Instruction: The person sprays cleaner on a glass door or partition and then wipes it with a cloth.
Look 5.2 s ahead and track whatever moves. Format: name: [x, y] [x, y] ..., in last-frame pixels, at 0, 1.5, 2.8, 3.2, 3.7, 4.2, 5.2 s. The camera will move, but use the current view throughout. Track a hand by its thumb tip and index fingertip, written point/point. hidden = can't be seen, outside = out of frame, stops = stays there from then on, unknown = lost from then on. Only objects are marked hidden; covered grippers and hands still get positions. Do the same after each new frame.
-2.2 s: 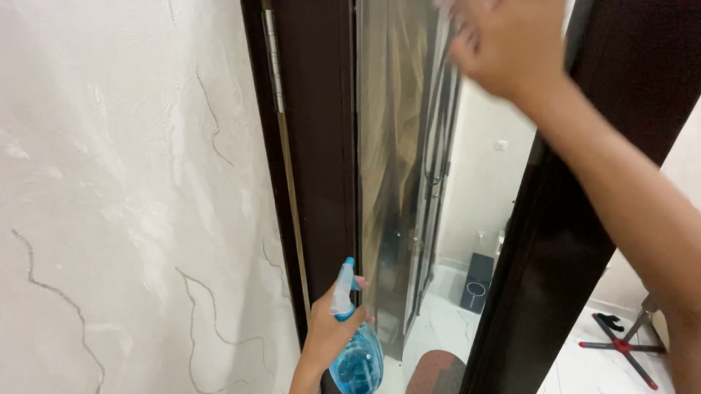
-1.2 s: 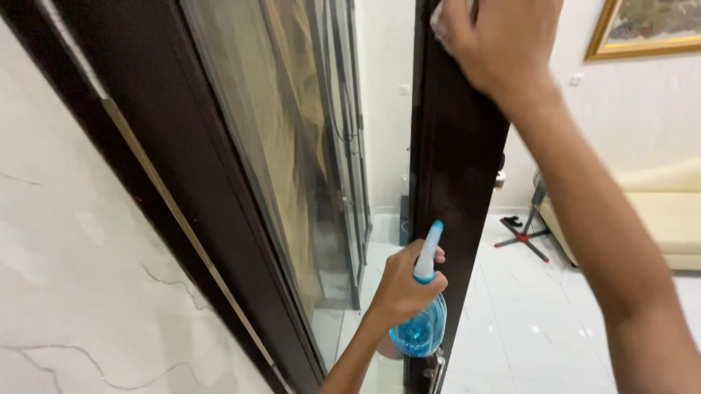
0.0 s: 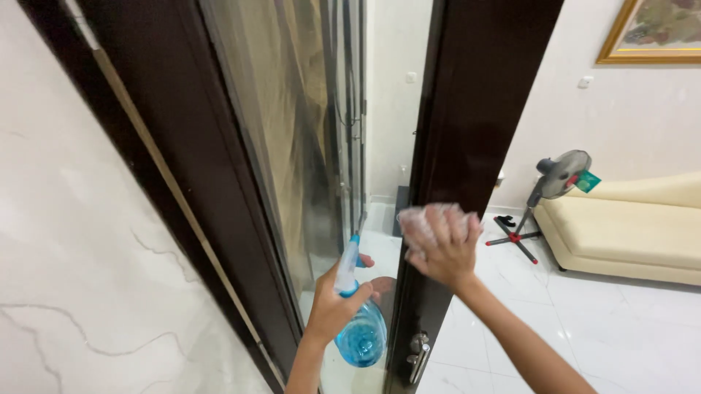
blue spray bottle: [358, 317] [243, 328] [187, 376] [198, 371] [254, 385] [262, 382] [291, 338]
red and white checked cloth: [436, 225] [385, 132] [253, 303] [189, 125] [237, 230] [256, 286] [301, 86]
left hand: [370, 283]/[369, 263] [238, 297]/[219, 262] [186, 341]/[177, 316] [194, 338]/[185, 315] [245, 350]/[243, 334] [239, 349]/[241, 333] [303, 307]/[295, 292]
right hand: [408, 247]/[407, 221] [362, 164]/[343, 147] [258, 306]/[227, 308] [182, 171]/[154, 154] [239, 257]/[204, 239] [264, 304]/[250, 297] [274, 86]/[282, 71]

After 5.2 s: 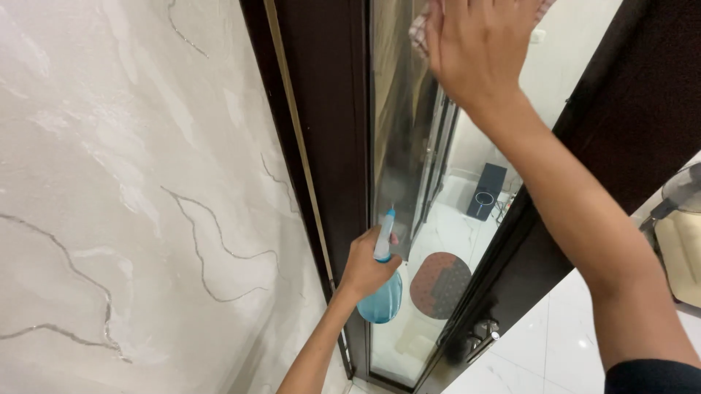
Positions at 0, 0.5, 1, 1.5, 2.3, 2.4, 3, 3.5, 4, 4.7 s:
blue spray bottle: [380, 282] [352, 282] [352, 291] [371, 293] [382, 286] [385, 284] [375, 265] [370, 261] [348, 270] [342, 285]
red and white checked cloth: [466, 20] [395, 208] [393, 230] [454, 108] [490, 181] [474, 223] [516, 134] [498, 156] [461, 238] [450, 232]
left hand: [396, 257]/[392, 241] [360, 257]/[355, 234] [363, 266]/[357, 239] [382, 270]/[379, 243] [391, 264]/[388, 235] [393, 261]/[391, 231] [382, 245]/[381, 204] [384, 239]/[379, 210] [355, 245]/[353, 219] [346, 260]/[338, 228]
right hand: [438, 16]/[447, 1] [402, 216]/[370, 210] [393, 251]/[368, 235] [425, 139]/[424, 100] [458, 196]/[465, 169] [450, 229]/[454, 206] [471, 156]/[487, 119] [466, 173]/[469, 143] [436, 242]/[447, 224] [423, 240]/[427, 220]

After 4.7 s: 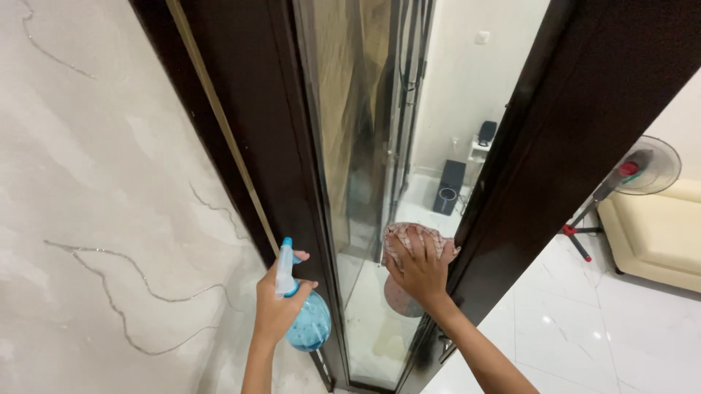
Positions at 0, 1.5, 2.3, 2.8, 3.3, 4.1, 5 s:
blue spray bottle: [303, 309] [323, 324] [327, 327] [380, 332] [379, 327] [318, 313] [304, 355]
red and white checked cloth: [416, 242] [361, 254] [373, 239] [457, 114] [451, 146] [366, 203] [293, 163]
left hand: [307, 281]/[297, 246] [333, 297]/[326, 268] [339, 300]/[333, 273] [394, 310]/[393, 284] [393, 305]/[393, 277] [320, 286]/[317, 278] [303, 329]/[294, 310]
right hand: [389, 251]/[392, 231] [364, 272]/[336, 259] [377, 262]/[346, 245] [426, 145]/[419, 108] [425, 167]/[412, 137] [347, 221]/[339, 214] [278, 187]/[254, 169]

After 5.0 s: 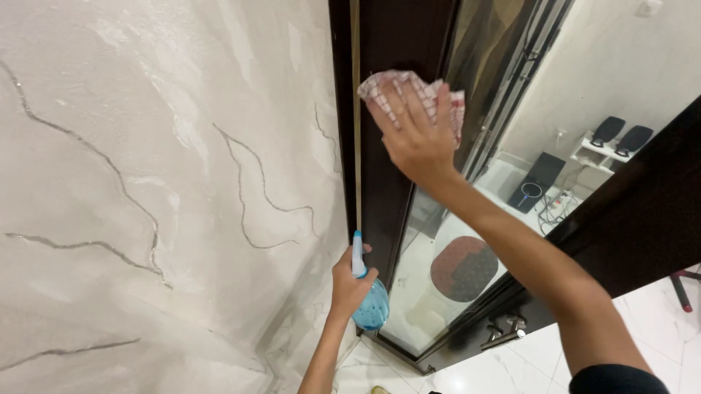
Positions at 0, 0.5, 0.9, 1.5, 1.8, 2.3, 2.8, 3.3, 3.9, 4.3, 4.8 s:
blue spray bottle: [368, 292] [369, 291] [388, 296] [403, 297] [397, 301] [407, 302] [421, 299] [424, 298] [393, 303] [396, 303] [400, 305]
red and white checked cloth: [412, 102] [404, 175] [431, 207] [445, 170] [439, 228] [435, 239] [533, 142] [478, 200] [432, 229] [458, 139] [494, 182]
left hand: [372, 269]/[367, 251] [377, 267]/[372, 249] [399, 274]/[394, 252] [412, 278]/[410, 257] [408, 280]/[406, 260] [418, 282]/[418, 261] [432, 279]/[432, 259] [437, 279]/[438, 258] [404, 282]/[402, 261] [406, 280]/[404, 258] [411, 283]/[411, 262]
right hand: [389, 125]/[374, 100] [403, 193]/[377, 181] [426, 215]/[410, 204] [429, 189]/[417, 170] [441, 241]/[419, 228] [437, 245]/[413, 233] [507, 151]/[510, 122] [479, 197]/[443, 190] [430, 238]/[409, 225] [435, 155]/[428, 140] [475, 194]/[470, 175]

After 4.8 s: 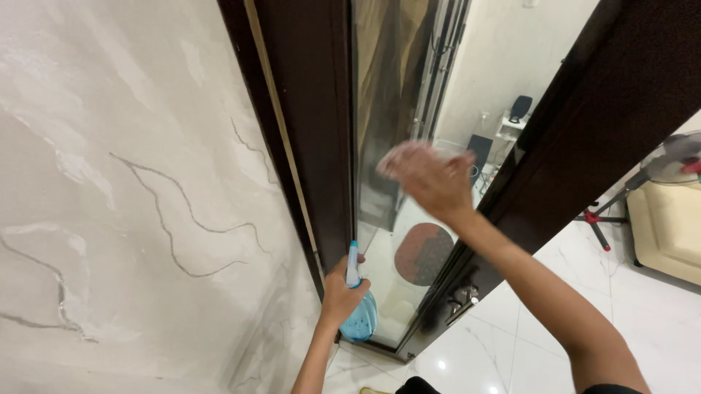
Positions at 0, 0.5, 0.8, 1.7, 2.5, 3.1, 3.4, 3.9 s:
blue spray bottle: [357, 304] [375, 294] [389, 293] [388, 304] [388, 320] [367, 338] [373, 334] [405, 330]
red and white checked cloth: [423, 163] [433, 221] [492, 105] [491, 135] [521, 225] [493, 289] [516, 298] [573, 289]
left hand: [364, 280]/[361, 258] [385, 271]/[382, 250] [399, 272]/[395, 250] [397, 282]/[394, 260] [397, 299]/[394, 279] [372, 319]/[365, 296] [381, 318]/[371, 292] [418, 320]/[423, 280]
right hand: [408, 179]/[399, 161] [421, 234]/[414, 214] [478, 139]/[470, 98] [455, 150]/[465, 120] [493, 244]/[480, 237] [479, 293]/[470, 284] [486, 306]/[484, 304] [526, 297]/[530, 296]

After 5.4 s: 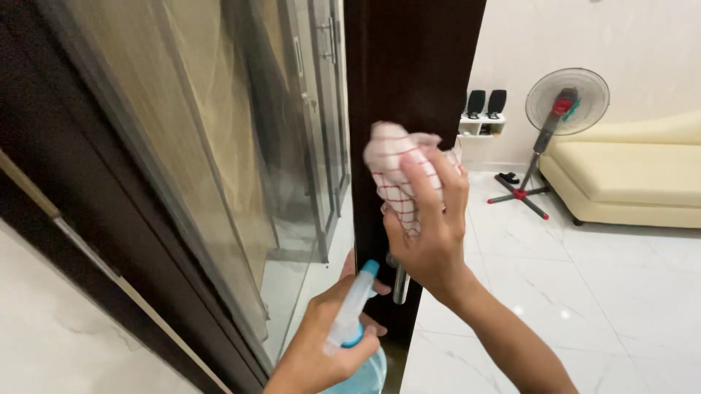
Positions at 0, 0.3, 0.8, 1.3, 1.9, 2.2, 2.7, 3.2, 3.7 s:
blue spray bottle: [355, 356] [325, 357] [324, 371] [321, 380] [326, 373] [320, 374] [322, 374] [318, 380] [321, 387]
red and white checked cloth: [407, 173] [402, 139] [420, 149] [436, 133] [405, 242] [405, 251] [432, 218] [433, 221] [463, 297]
left hand: [376, 329]/[382, 291] [340, 344]/[349, 295] [335, 349]/[343, 307] [333, 354]/[343, 322] [341, 348]/[348, 316] [331, 347]/[338, 313] [330, 350]/[341, 316] [328, 352]/[334, 319] [328, 363]/[337, 327]
right hand: [390, 204]/[402, 164] [396, 160]/[416, 122] [419, 144]/[419, 130] [416, 139]/[453, 130] [381, 249]/[409, 242] [384, 257]/[411, 249] [416, 242]/[418, 210] [431, 237]/[431, 219] [482, 290]/[450, 270]

